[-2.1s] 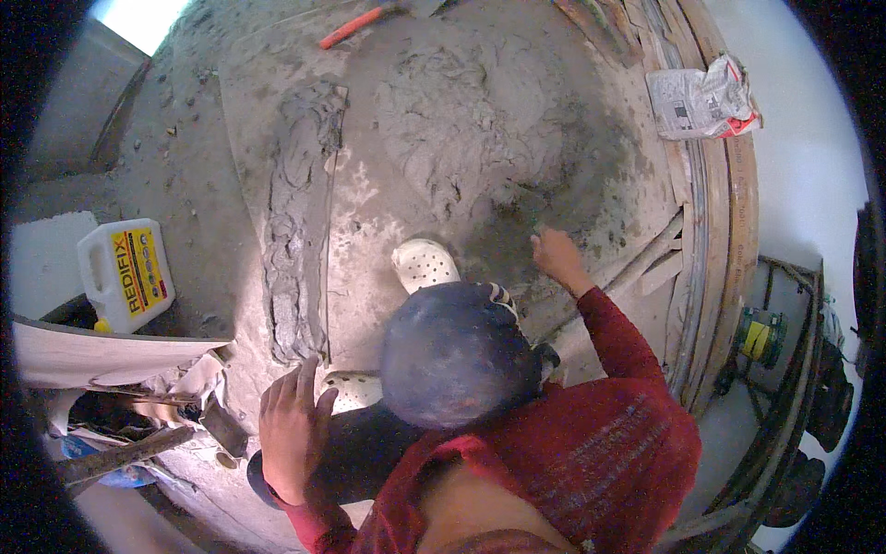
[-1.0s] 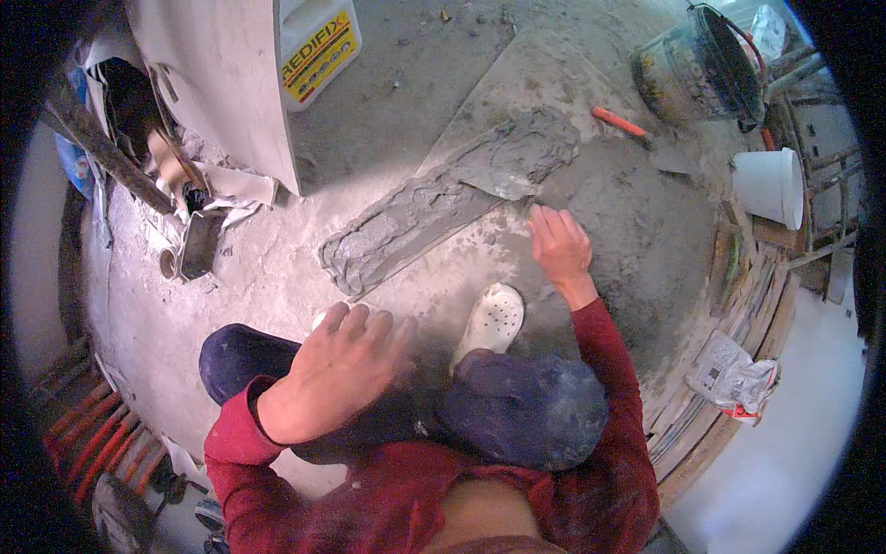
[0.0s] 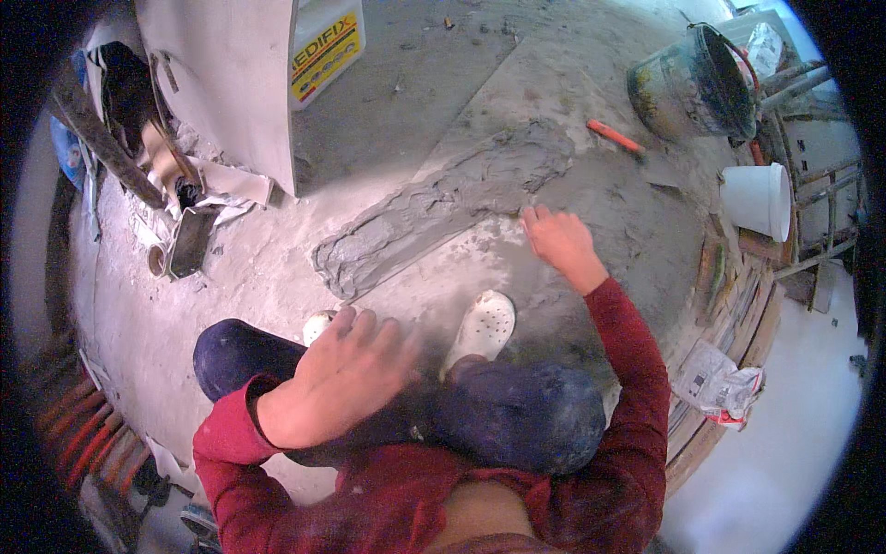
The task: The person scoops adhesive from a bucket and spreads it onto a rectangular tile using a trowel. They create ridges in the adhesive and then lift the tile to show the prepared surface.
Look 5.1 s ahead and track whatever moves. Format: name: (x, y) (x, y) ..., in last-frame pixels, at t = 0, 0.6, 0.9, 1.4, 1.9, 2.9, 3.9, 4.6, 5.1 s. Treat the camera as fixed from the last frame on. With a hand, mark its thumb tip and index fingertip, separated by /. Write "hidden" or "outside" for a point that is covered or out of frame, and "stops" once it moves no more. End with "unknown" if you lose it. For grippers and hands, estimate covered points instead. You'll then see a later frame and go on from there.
pointed metal trowel with black and yellow handle: (509, 202) (463, 241) (453, 244) (476, 209) (516, 212) (498, 240) (576, 299) (573, 331) (555, 327)
left hand: (407, 379)/(409, 333) (399, 386)/(408, 339) (401, 399)/(411, 350) (397, 399)/(403, 352) (391, 397)/(405, 349) (390, 399)/(404, 349) (377, 384)/(393, 336) (372, 349)/(385, 306) (391, 362)/(400, 318)
right hand: (527, 227)/(538, 227) (485, 258)/(480, 273) (475, 258)/(472, 271) (506, 234)/(512, 235) (529, 220)/(543, 230) (513, 253)/(516, 276) (569, 328)/(575, 328) (567, 360)/(573, 352) (560, 357)/(555, 368)

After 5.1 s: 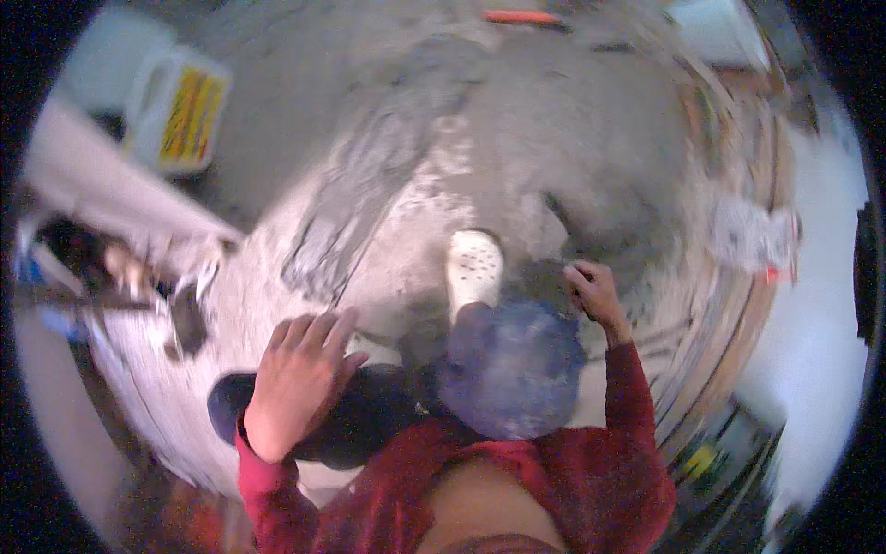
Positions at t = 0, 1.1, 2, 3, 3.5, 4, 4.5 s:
pointed metal trowel with black and yellow handle: (550, 241) (413, 194) (412, 189) (373, 241) (556, 228) (634, 258) (580, 276)
left hand: (361, 358)/(352, 313) (381, 404)/(373, 361) (367, 409)/(368, 365) (371, 419)/(370, 375) (366, 402)/(355, 352) (341, 348)/(337, 303) (358, 349)/(358, 303)
right hand: (566, 272)/(567, 284) (438, 217)/(440, 202) (432, 209)/(448, 198) (394, 247)/(405, 257) (565, 248)/(567, 237) (633, 292)/(641, 284) (586, 298)/(586, 309)

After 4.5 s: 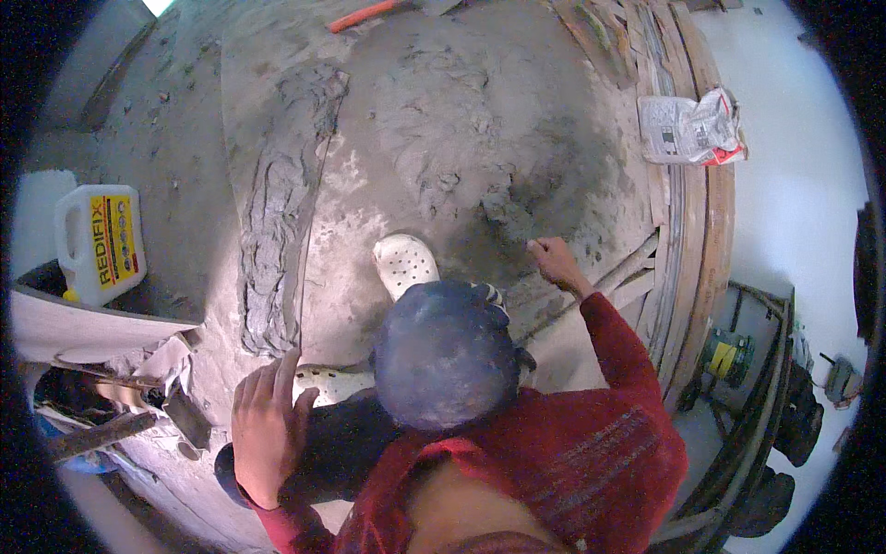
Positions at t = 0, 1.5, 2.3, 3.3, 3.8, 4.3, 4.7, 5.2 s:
pointed metal trowel with black and yellow handle: (514, 226) (279, 304) (301, 299) (302, 286) (273, 306) (305, 310) (293, 278) (303, 227)
left hand: (306, 395)/(288, 355) outside outside outside outside outside outside outside
right hand: (528, 245)/(534, 254) (312, 294)/(292, 290) (317, 299)/(328, 284) (312, 286)/(331, 268) (290, 304)/(301, 292) (320, 307)/(336, 290) (309, 277)/(326, 259) (332, 245)/(343, 234)

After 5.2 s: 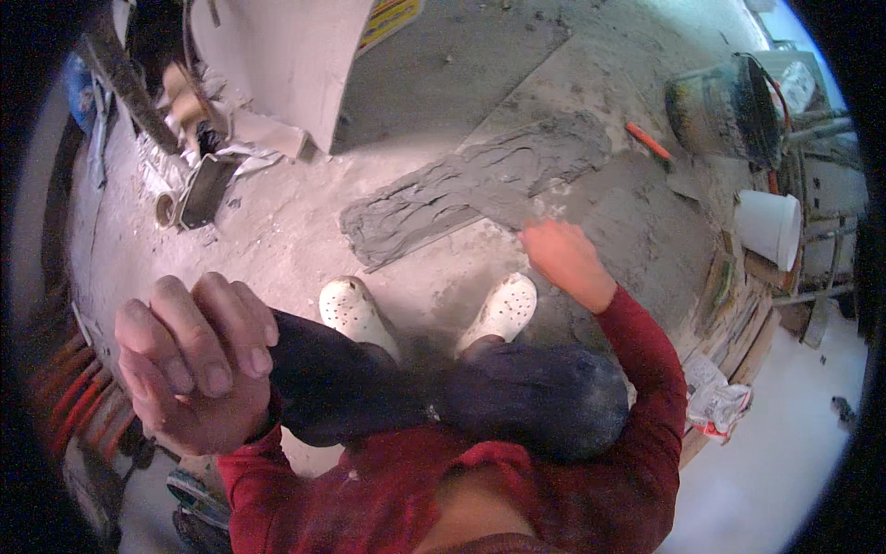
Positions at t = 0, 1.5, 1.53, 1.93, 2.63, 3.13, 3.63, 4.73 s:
pointed metal trowel with black and yellow handle: (509, 212) (466, 189) (455, 186) (393, 205) (454, 193) (489, 188) (483, 198) (462, 178)
left hand: (124, 362)/(177, 382) (402, 526)/(384, 502) (467, 483)/(430, 466) (597, 548)/(598, 505) outside/(592, 533) outside/(597, 524) (598, 548)/(615, 510) (593, 545)/(615, 510)
right hand: (515, 247)/(524, 249) (503, 190)/(503, 175) (487, 190)/(487, 176) (415, 202)/(433, 190) (487, 199)/(494, 191) (527, 198)/(530, 193) (516, 206)/(534, 201) (493, 183)/(512, 180)

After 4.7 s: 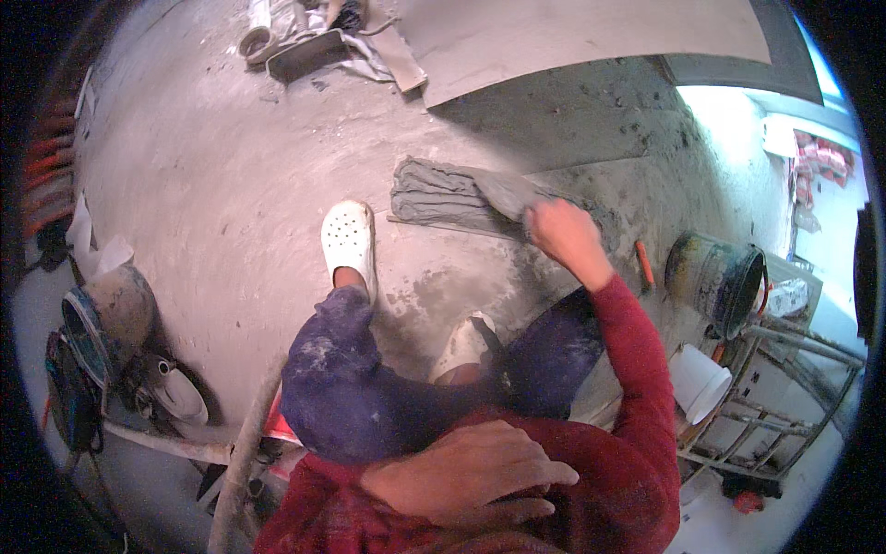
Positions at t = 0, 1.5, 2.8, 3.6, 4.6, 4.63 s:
pointed metal trowel with black and yellow handle: (515, 201) (553, 236) (629, 253) (633, 271) (595, 277) (596, 278)
left hand: (540, 510)/(570, 478) (569, 467)/(595, 427) (555, 426)/(566, 393) (555, 422)/(568, 391) (538, 307)/(533, 285) (537, 301)/(531, 279)
right hand: (536, 219)/(548, 226) (575, 268)/(578, 268) (636, 272)/(640, 275) (638, 290)/(643, 294) (576, 285)/(579, 288) (575, 284)/(579, 288)

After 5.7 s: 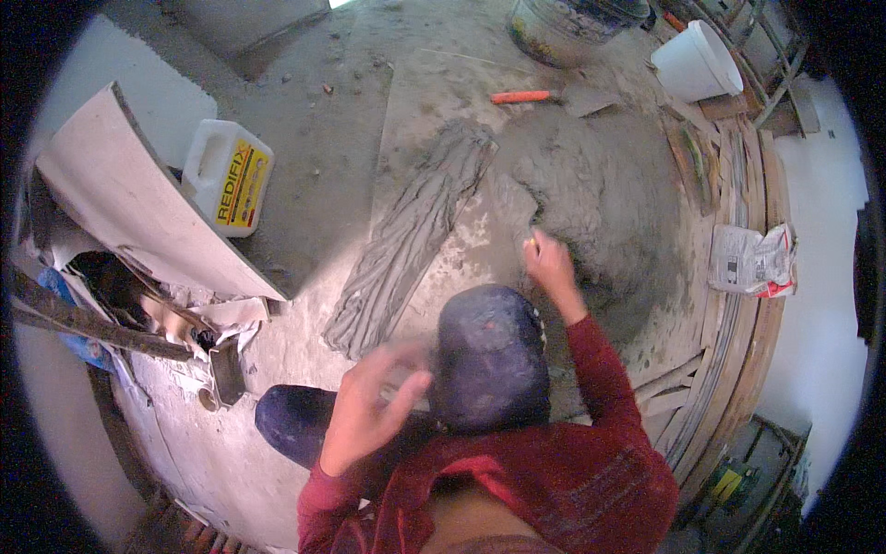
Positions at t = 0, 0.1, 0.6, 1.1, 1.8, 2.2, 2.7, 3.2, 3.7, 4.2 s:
pointed metal trowel with black and yellow handle: (521, 211) (518, 182) (495, 164) (488, 151) (471, 210) (456, 265) (431, 267) (410, 282) (398, 314) (378, 340)
left hand: (423, 379)/(418, 345) (457, 389)/(452, 348) (456, 291)/(448, 269) (461, 290)/(454, 272) (477, 335)/(468, 325) (471, 358)/(465, 348) (465, 378)/(455, 364) (440, 484)/(426, 462) (415, 492)/(406, 467) (395, 499)/(396, 475)
right hand: (525, 245)/(532, 241) (531, 206)/(539, 199) (517, 164)/(528, 168) (503, 158)/(520, 167) (489, 223)/(499, 226) (473, 282)/(482, 285) (443, 290)/(453, 289) (421, 305)/(433, 308) (414, 348)/(424, 344) (394, 383)/(405, 374)

